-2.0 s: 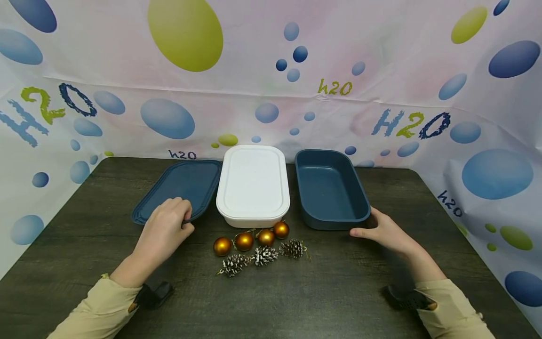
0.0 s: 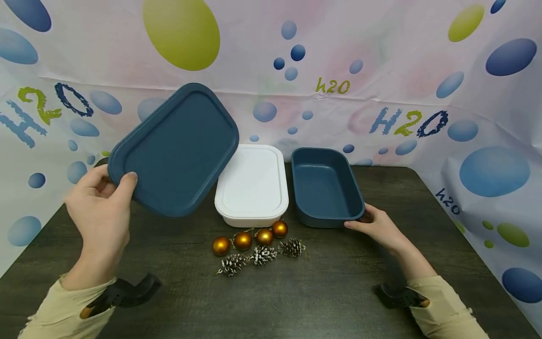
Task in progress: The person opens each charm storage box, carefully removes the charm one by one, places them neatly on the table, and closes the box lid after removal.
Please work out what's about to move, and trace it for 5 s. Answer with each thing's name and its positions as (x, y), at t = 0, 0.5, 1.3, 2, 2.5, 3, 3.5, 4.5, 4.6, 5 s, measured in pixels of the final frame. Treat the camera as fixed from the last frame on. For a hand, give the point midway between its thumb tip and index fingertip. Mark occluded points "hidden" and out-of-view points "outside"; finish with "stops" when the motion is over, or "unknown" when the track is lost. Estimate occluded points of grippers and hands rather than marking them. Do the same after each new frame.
blue box lid: (174, 150) (221, 168) (250, 171) (273, 184) (288, 181) (306, 182) (315, 182) (335, 178) (334, 178) (330, 178)
left hand: (131, 171) (175, 179) (209, 186) (236, 196) (247, 194) (266, 190) (281, 191) (308, 185) stops
right hand: (348, 212) (348, 209) (344, 190) (308, 202) (323, 198) (340, 191) (354, 177) (379, 166) (378, 166) (372, 167)

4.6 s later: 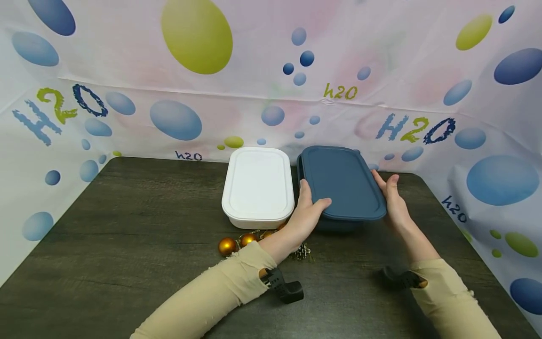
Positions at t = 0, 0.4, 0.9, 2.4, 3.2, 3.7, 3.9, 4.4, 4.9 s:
right hand: (385, 171) (379, 172) (375, 171) (366, 179) stops

